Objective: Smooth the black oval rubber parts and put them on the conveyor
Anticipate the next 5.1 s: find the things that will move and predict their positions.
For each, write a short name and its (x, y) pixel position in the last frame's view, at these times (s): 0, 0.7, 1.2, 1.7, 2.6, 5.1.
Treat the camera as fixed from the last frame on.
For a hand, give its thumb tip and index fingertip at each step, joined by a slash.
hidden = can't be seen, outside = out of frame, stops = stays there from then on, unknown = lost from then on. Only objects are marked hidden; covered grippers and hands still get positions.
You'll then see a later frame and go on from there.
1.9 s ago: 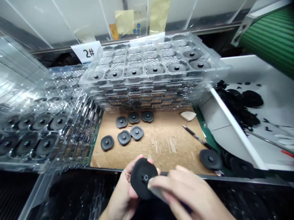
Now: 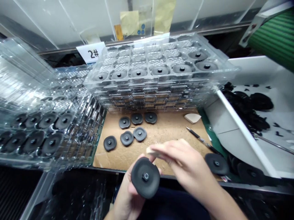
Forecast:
black oval rubber part: (146, 177) (143, 171) (146, 180) (150, 190) (143, 178) (73, 103)
cream triangular sponge: (153, 151) (148, 188) (151, 168) (159, 148) (165, 148) (165, 148)
left hand: (133, 187)/(144, 157) (140, 181)/(144, 155) unknown
right hand: (161, 158)/(148, 155) (151, 181)/(137, 177) (166, 189)/(149, 176) (165, 152)/(152, 148) (167, 166)/(158, 165) unknown

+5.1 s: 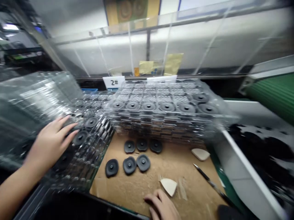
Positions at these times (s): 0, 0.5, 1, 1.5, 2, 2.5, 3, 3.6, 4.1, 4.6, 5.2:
black oval rubber part: hidden hidden hidden (179, 214) (140, 209) (130, 193) (134, 198) (144, 210) outside outside (148, 217)
cream triangular sponge: (169, 186) (169, 186) (169, 186) (169, 186) (169, 186) (167, 183) (154, 201) outside outside outside (171, 213)

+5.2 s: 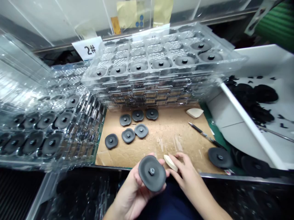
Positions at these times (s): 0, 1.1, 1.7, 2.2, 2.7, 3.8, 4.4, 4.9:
black oval rubber part: (152, 173) (161, 191) (159, 179) hidden hidden (156, 192) (157, 185) (154, 185)
cream triangular sponge: (170, 163) hidden (153, 193) (156, 162) (157, 144) (157, 179) (177, 160) (164, 178)
left hand: (138, 174)/(150, 157) (149, 188)/(158, 164) (153, 184)/(161, 161) unknown
right hand: (171, 164)/(167, 155) (166, 175)/(149, 176) (170, 178)/(155, 176) (158, 174)/(144, 176) (161, 152)/(149, 152) (172, 185)/(152, 178) (177, 167)/(166, 155) (167, 183)/(151, 187)

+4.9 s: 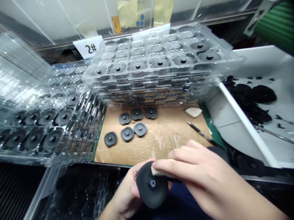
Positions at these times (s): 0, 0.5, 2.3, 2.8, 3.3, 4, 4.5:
black oval rubber part: (150, 179) (148, 179) (145, 175) (144, 174) (143, 174) (139, 164) (149, 170)
cream triangular sponge: (158, 170) hidden (164, 156) (158, 155) (149, 153) (163, 143) (163, 143)
right hand: (162, 175)/(147, 179) (157, 174)/(141, 166) (169, 152)/(163, 146) (150, 174)/(139, 176) (158, 154)/(145, 156) (166, 157)/(158, 156) (170, 166)/(167, 161)

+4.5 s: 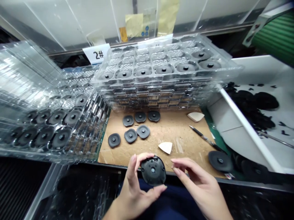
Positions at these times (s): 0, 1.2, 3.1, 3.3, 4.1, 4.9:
black oval rubber part: (153, 170) (176, 186) hidden hidden hidden hidden
black oval rubber part: hidden outside outside outside hidden (146, 164)
cream triangular sponge: (166, 147) (166, 147) (166, 147) (166, 147) (166, 147) (142, 174)
left hand: (157, 183)/(132, 155) (182, 205)/(159, 153) unknown
right hand: (174, 169)/(170, 163) (195, 196)/(185, 186) outside outside unknown

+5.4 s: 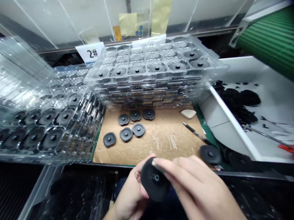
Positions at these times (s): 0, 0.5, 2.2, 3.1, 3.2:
black oval rubber part: (155, 179) (156, 174) (144, 174) (145, 167) (145, 166)
cream triangular sponge: (158, 165) (150, 149) (161, 158) (135, 183) (151, 146)
left hand: (146, 187)/(153, 159) (146, 182)/(149, 151) (128, 183)/(142, 155) unknown
right hand: (169, 182)/(152, 171) (163, 154)/(150, 152) (168, 155)/(161, 148) (156, 172)/(140, 171) (157, 151)/(146, 150)

